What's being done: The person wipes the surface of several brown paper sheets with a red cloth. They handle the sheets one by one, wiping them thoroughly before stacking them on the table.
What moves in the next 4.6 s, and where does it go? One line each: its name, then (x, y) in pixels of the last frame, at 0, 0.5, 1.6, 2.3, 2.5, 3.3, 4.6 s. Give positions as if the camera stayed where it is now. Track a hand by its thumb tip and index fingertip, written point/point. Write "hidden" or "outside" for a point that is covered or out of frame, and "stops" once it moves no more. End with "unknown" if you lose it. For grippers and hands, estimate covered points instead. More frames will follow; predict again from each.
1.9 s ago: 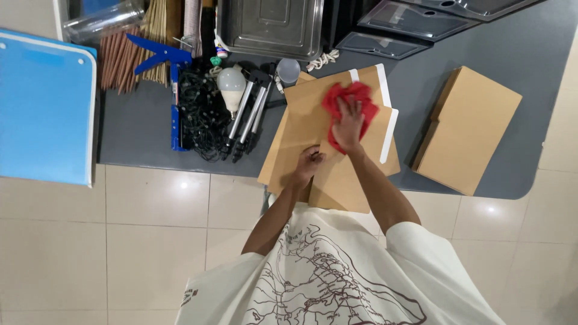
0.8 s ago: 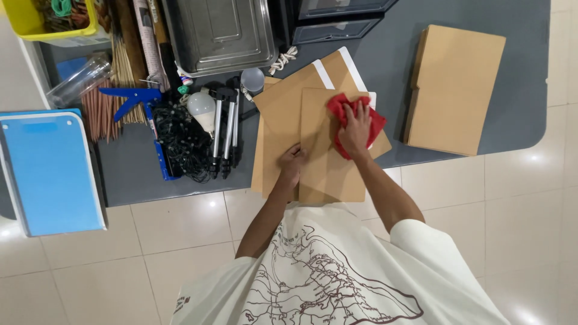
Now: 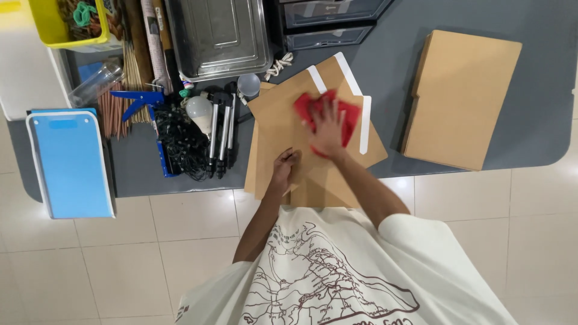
red cloth: (327, 117) (356, 121) (309, 155) (315, 178) (342, 156) (342, 147) (331, 144)
brown paper folder with white tab: (329, 152) (323, 154) (319, 146) (317, 141) (312, 140) (305, 129) (302, 109)
left hand: (296, 156)/(296, 147) (291, 157)/(290, 149) (286, 152)/(288, 143) (282, 149)/(284, 145) (281, 148)/(284, 145) (285, 146)/(287, 147) (272, 134)/(278, 127)
right hand: (304, 123)/(312, 106) (338, 119)/(344, 97) (296, 170)/(295, 148) (308, 188)/(298, 168) (332, 167)/(329, 146) (328, 150)/(336, 130) (321, 148)/(323, 133)

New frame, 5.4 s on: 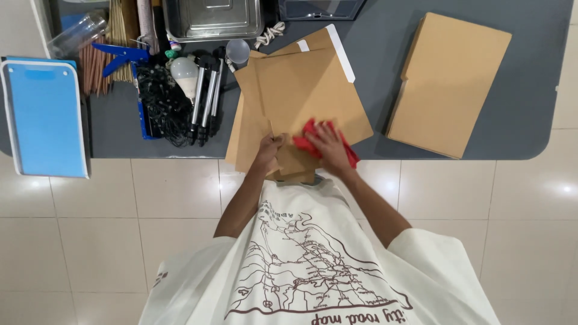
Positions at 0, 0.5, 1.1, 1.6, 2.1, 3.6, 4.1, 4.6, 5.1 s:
red cloth: (325, 143) (310, 151) (317, 162) (299, 156) (353, 143) (293, 161) (285, 177) (243, 175) (259, 185)
brown paper folder with white tab: (302, 113) (301, 115) (304, 121) (303, 118) (305, 119) (294, 125) (299, 129) (302, 138) (308, 139)
left hand: (283, 135)/(285, 132) (281, 141)/(284, 135) (281, 140)/(284, 141) (274, 136)/(283, 134) (279, 139)/(287, 140) (278, 146)/(282, 142) (280, 151)/(283, 146) (274, 150)/(281, 151) (287, 164)/(290, 154)
right hand: (320, 157)/(305, 135) (297, 166)/(289, 143) (307, 174)/(297, 151) (282, 161)/(283, 139) (333, 132)/(346, 113) (299, 142)/(307, 122) (318, 153)/(328, 136) (292, 156)/(295, 138) (303, 172)/(303, 152)

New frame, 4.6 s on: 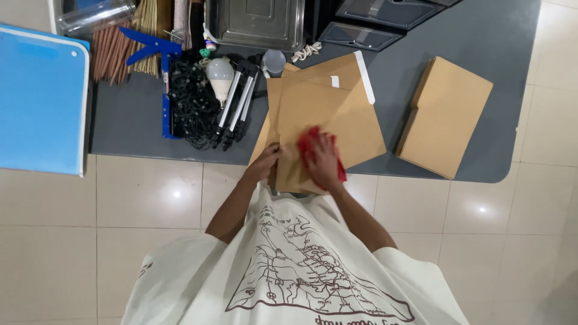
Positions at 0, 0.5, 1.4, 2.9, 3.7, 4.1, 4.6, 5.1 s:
red cloth: (321, 153) (328, 167) (347, 108) (370, 146) (448, 148) (448, 148) (437, 152) (435, 153)
brown paper folder with white tab: (313, 138) (318, 140) (320, 143) (316, 144) (329, 108) (381, 119) (535, 118) (443, 124)
left hand: (285, 147)/(290, 149) (295, 162)/(298, 153) (297, 162)/(300, 157) (294, 161)/(297, 156) (301, 140)/(302, 130) (344, 137)/(344, 141) (341, 153)/(339, 134) (340, 153)/(338, 134)
right hand: (307, 154)/(312, 136) (314, 171)/(317, 151) (336, 111)/(352, 97) (352, 142)/(366, 131) (390, 144)/(373, 138) (416, 164)/(410, 157) (496, 154)/(490, 151) (455, 159)/(456, 162)

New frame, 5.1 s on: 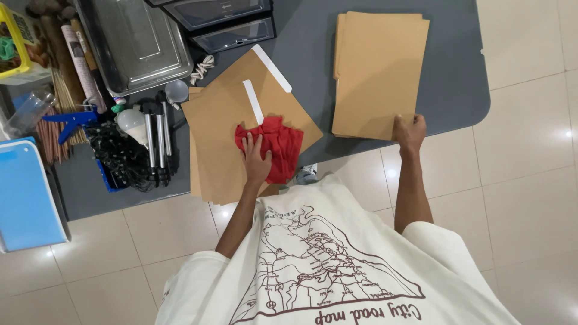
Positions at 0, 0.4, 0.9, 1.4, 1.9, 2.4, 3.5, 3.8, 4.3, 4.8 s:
red cloth: (271, 147) (273, 147) (270, 147) (259, 156) (241, 131) (154, 187) (142, 182) (149, 171) (179, 163) (164, 188)
brown paper folder with white tab: (233, 143) (233, 143) (233, 143) (233, 143) (229, 145) (238, 139) (254, 133) (253, 137) (259, 134) (253, 137)
left hand: (270, 151)/(260, 134) (271, 151)/(260, 134) (271, 149)/(260, 131) (253, 143)/(249, 136) (223, 175)/(194, 172) (209, 169)/(196, 164) (220, 159)/(220, 147) (213, 159)/(217, 150) (221, 154)/(228, 152) (219, 163)/(222, 153)
right hand: (398, 115)/(406, 115) (400, 112)/(413, 110) (396, 110)/(409, 110) (309, 121)/(324, 98) (279, 135)/(279, 113) (238, 182)/(238, 170) (242, 166)/(236, 149) (239, 159)/(236, 137) (257, 150)/(258, 131) (252, 181)/(250, 163)

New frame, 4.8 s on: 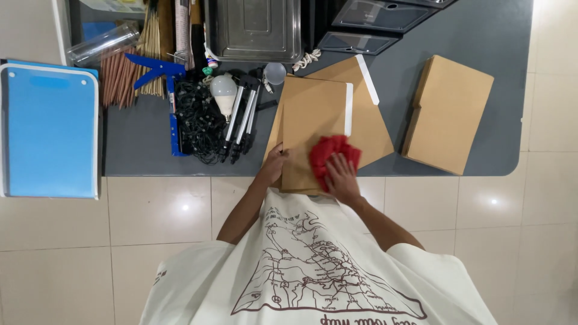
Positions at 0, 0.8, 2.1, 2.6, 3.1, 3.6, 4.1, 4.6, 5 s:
red cloth: (334, 160) (351, 148) (340, 163) (317, 160) (326, 139) (358, 148) (342, 157) (314, 151) (355, 135)
brown paper folder with white tab: (316, 135) (316, 136) (314, 136) (314, 134) (311, 133) (321, 150) (326, 156) stops
left hand: (291, 152)/(294, 143) (294, 150)/(297, 145) (290, 147)/(294, 145) (289, 149)/(294, 146) (298, 160)/(297, 149) (298, 168)/(298, 152) (302, 173)/(307, 163) (300, 172)/(298, 163) (304, 167)/(306, 164)
right hand: (326, 176)/(327, 159) (332, 158)/(340, 144) (330, 181)/(335, 163) (305, 183)/(302, 162) (314, 149)/(312, 130) (347, 155)/(348, 136) (325, 168)/(331, 159) (305, 166)/(299, 151) (344, 139)/(345, 126)

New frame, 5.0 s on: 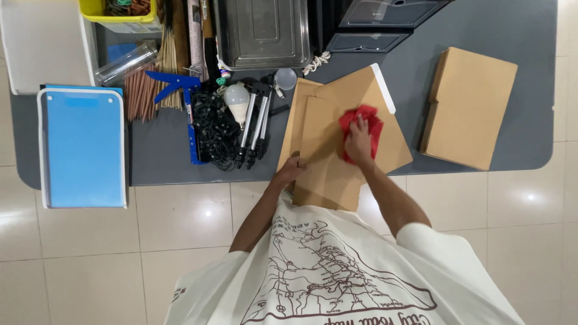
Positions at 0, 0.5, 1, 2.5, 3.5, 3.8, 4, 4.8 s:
red cloth: (360, 132) (316, 140) (345, 113) (360, 158) (396, 156) (377, 146) (337, 165) (348, 137)
brown paper folder with white tab: (333, 154) (333, 155) (332, 156) (340, 159) (344, 136) (321, 137) (317, 131) (322, 135)
left hand: (310, 166)/(311, 163) (306, 168)/(307, 159) (307, 166)/(309, 160) (313, 165)/(316, 163) (311, 134)/(309, 123) (298, 142)/(299, 136) (294, 141)/(294, 133) (299, 142)/(298, 136)
right hand: (350, 136)/(349, 123) (307, 154)/(301, 141) (333, 115)/(336, 101) (350, 160)/(353, 145) (387, 142)/(386, 140) (374, 138)/(375, 132) (326, 183)/(324, 158) (340, 159)/(335, 137)

